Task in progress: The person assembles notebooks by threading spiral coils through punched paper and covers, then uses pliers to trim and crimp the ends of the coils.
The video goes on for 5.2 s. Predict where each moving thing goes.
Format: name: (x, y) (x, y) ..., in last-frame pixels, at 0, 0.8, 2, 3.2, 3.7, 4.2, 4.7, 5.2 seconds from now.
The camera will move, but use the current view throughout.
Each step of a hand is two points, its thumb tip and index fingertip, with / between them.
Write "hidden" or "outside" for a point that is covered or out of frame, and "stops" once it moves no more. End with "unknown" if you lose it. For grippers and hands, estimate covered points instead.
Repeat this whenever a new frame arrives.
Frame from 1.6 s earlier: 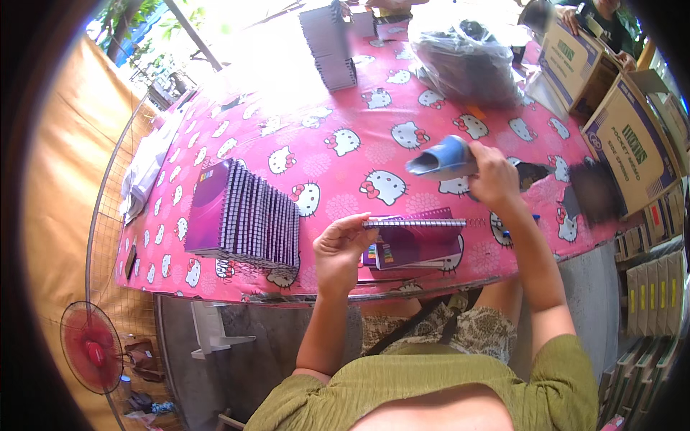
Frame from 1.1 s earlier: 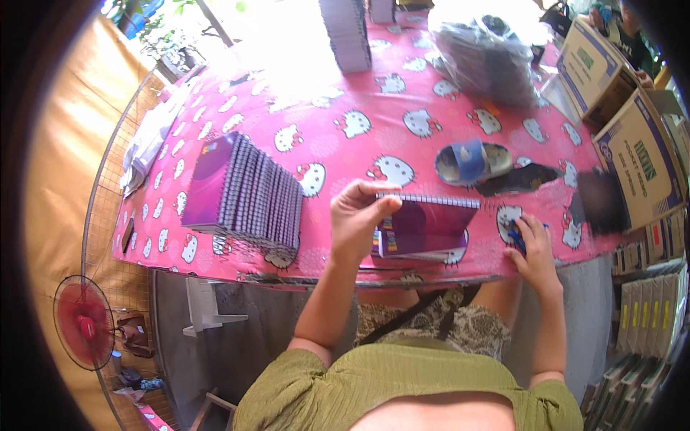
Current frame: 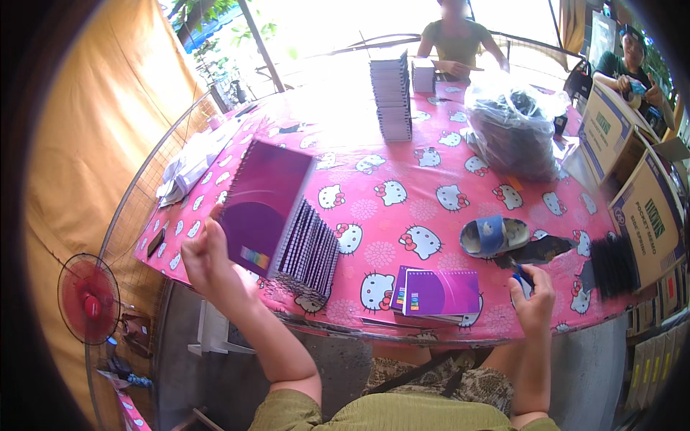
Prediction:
blue slide sandal: (494, 236) (494, 236) (494, 236) (494, 236) (494, 236) (494, 236) (485, 235) (490, 269)
blue-handled pliers: (521, 277) (559, 290) stops
purple notebook: (442, 292) (456, 286) (451, 291) (452, 295) (454, 298) (459, 299) (454, 301) (451, 301)
black spiral coil: hidden hidden hidden (483, 300) (484, 300) (480, 300) (481, 310) (495, 310)
left hand: (218, 225)/(220, 243) (295, 288)/(258, 264) (445, 292)/(448, 283) (452, 297)/(452, 286) (448, 296)/(446, 288) (446, 296)/(444, 291) (445, 303)/(442, 288) (448, 302)/(443, 283)
right hand: (509, 285)/(521, 268) (457, 291)/(477, 280) (600, 257)/(602, 247) (476, 303)/(473, 291) (471, 301)/(477, 290) (471, 294)/(476, 277) (503, 251)/(506, 236) (492, 283)/(495, 261)

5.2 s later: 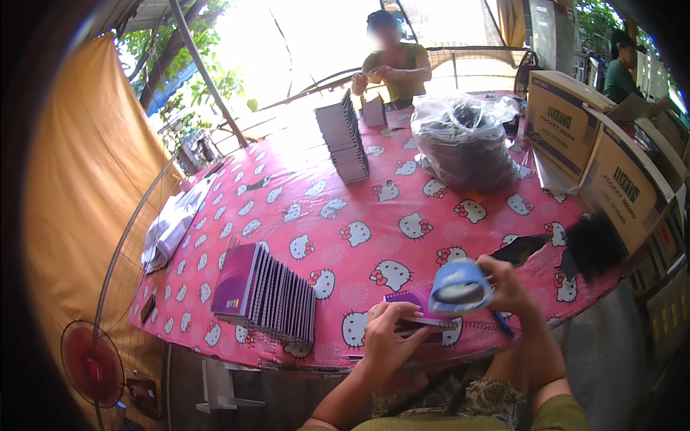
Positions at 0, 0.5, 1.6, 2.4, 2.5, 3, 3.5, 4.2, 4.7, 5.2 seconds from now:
blue slide sandal: (461, 288) (490, 267) (484, 260) (484, 260) (484, 260) (484, 260) (486, 265) (484, 253) (482, 268) (423, 278)
purple notebook: (420, 326) (425, 315) (431, 308) (429, 312) (431, 313) (430, 316) (429, 316) (425, 314) (425, 316) (417, 321)
black spiral coil: (474, 324) (475, 308) (463, 302) (446, 304) (446, 303) (468, 306) (473, 304) (474, 307) (462, 304) (432, 305)
left hand: (427, 326)/(417, 310) (425, 313)/(416, 293) (428, 306)/(431, 292) (430, 308)/(432, 295) (430, 308)/(432, 296) (425, 311)/(425, 296) (427, 312)/(422, 299) (428, 312)/(414, 305) (428, 312)/(411, 286) (388, 308)/(372, 286)
right hand: (468, 299)/(466, 278) (471, 280)/(469, 260) (456, 309)/(461, 295) (445, 305)/(449, 301) (444, 304)/(449, 301) (443, 277)/(441, 268) (502, 269)/(500, 249) (475, 278)/(474, 252) (459, 285)/(457, 264) (440, 276)/(434, 259)

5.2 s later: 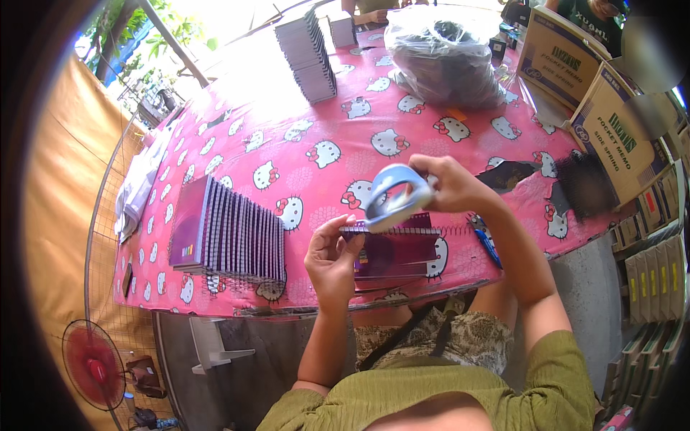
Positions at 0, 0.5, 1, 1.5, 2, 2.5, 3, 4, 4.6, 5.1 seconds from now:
blue slide sandal: (399, 196) (456, 175) (463, 177) stops
blue-handled pliers: (484, 237) (484, 237) (492, 227) (378, 278) (489, 223) (501, 224) stops
purple notebook: (395, 250) (395, 238) (365, 228) (346, 231) (340, 248) (171, 207) (186, 223) stops
purple notebook: (416, 213) (416, 213) (416, 213) (416, 213) (416, 213) (416, 213) (416, 213) (403, 234) (405, 251) (408, 249)
black spiral coil: (410, 231) (395, 219) (379, 219) (362, 215) (358, 233) hidden hidden hidden hidden hidden
black spiral coil: hidden hidden hidden hidden hidden hidden hidden hidden (453, 245) (446, 234)
left hand: (360, 236)/(339, 211) (361, 236)/(350, 218) (371, 240)/(355, 240) (354, 252)/(343, 254) (352, 245)/(337, 238) (148, 290)/(149, 256) (149, 288)/(146, 275) (407, 237)/(400, 222) (410, 238)/(409, 223) (411, 241)/(411, 225)
right hand: (418, 197)/(410, 178) (481, 184)/(481, 158) (490, 237)/(498, 217) (389, 290)/(391, 254) (485, 225)/(492, 203) (200, 170)/(204, 147) (252, 186)/(251, 131) (534, 185)/(530, 169) (437, 271)/(430, 229) (446, 235)/(435, 224)

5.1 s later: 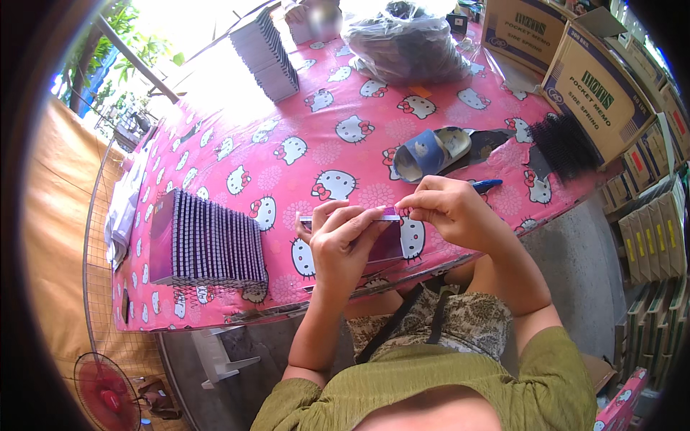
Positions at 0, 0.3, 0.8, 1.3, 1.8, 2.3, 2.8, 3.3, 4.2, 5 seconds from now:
blue slide sandal: (432, 153) (432, 153) (432, 153) (432, 153) (432, 153) (432, 153) (423, 131) (407, 176) (373, 181) (373, 181)
purple notebook: (373, 233) (372, 236) (371, 235) (373, 238) (371, 240) (363, 240) (370, 238) (372, 229) (358, 222) (365, 234)
black spiral coil: (415, 212) (410, 217) (404, 222) (395, 221) (385, 224) (389, 227) (431, 222) (423, 213) (389, 186) (410, 216)
left hand: (381, 225)/(378, 208) (380, 228)/(376, 210) (375, 231)/(369, 215) (373, 229)/(369, 214) (370, 232)/(364, 219) (371, 233)/(359, 218) (378, 233)/(359, 221) (382, 224)/(357, 215) (361, 211)/(346, 214) (367, 231)/(351, 219)
right hand: (416, 214)/(402, 203) (414, 218)/(398, 209) (390, 230)/(395, 215) (387, 223)/(396, 219) (385, 228)/(390, 223) (388, 228)/(383, 219) (452, 156)/(443, 134) (416, 187)/(407, 160) (366, 253)/(384, 163) (415, 227)/(417, 210)

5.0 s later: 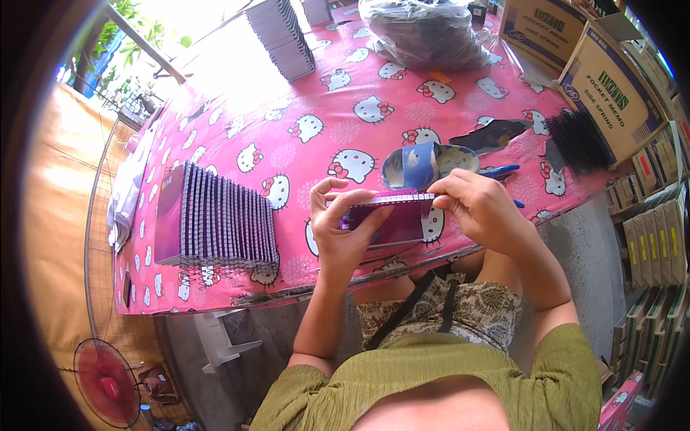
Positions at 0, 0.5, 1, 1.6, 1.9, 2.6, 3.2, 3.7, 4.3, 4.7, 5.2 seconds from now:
blue slide sandal: (429, 166) (423, 166) (432, 163) (431, 158) (396, 149) (421, 158) stops
blue-handled pliers: (498, 176) (498, 176) (498, 176) (498, 176) (498, 176) (496, 185) (419, 251) (421, 251) (414, 265) (402, 275) (466, 196)
purple notebook: (388, 213) (391, 218) (394, 215) (384, 219) (390, 214) (326, 175) (364, 206) (372, 214) (381, 219) (376, 220) (166, 213)
black spiral coil: (433, 197) (449, 202) (455, 199) (414, 201) (391, 193) (340, 170) (381, 204) (393, 214) (399, 224) (394, 226) hidden
left hand: (388, 211)/(372, 198) (392, 211)/(374, 201) (398, 209)/(378, 198) (360, 207)/(341, 180) (353, 208)/(337, 183) (343, 214)/(328, 218) (383, 234)/(372, 226) (375, 258)/(371, 246) (400, 252)/(385, 251) (391, 253)/(377, 250) (138, 234)/(147, 251)
right hand: (438, 209)/(441, 192) (453, 175)/(450, 152) (437, 168)/(443, 150) (427, 170)/(421, 149) (426, 156)/(422, 137) (489, 200)/(501, 171) (427, 270)/(431, 233) (436, 272)/(440, 237) (431, 285)/(437, 250) (422, 276)/(414, 275) (449, 204)/(466, 172)

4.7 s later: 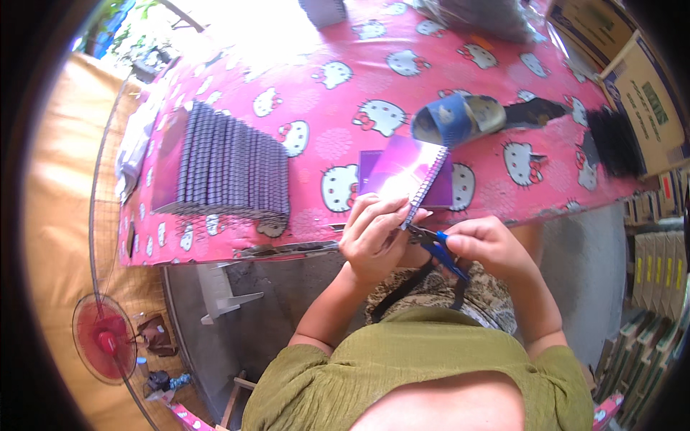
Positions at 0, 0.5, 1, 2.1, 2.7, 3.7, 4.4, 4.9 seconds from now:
blue-handled pliers: (434, 244) (509, 167) (537, 164) stops
purple notebook: (405, 178) (169, 153) stops
purple notebook: (440, 185) (440, 185) (420, 175) (430, 178) (438, 177) (449, 172) (451, 171) (442, 175)
black spiral coil: hidden hidden hidden hidden hidden (495, 159) (471, 163) (452, 163)
left hand: (417, 216)/(404, 210) (138, 178)/(147, 196) (139, 177)/(127, 180) (413, 167)/(407, 159) (425, 169)/(417, 158) (429, 163)/(427, 152) (427, 162)/(424, 148) (427, 169)/(427, 150)
right hand: (448, 246)/(437, 244) (483, 174)/(504, 145) (441, 171)/(457, 153) (431, 184)/(441, 154) (587, 125)/(593, 123) (485, 161)/(488, 145) (467, 167)/(470, 155) (450, 170)/(462, 163)

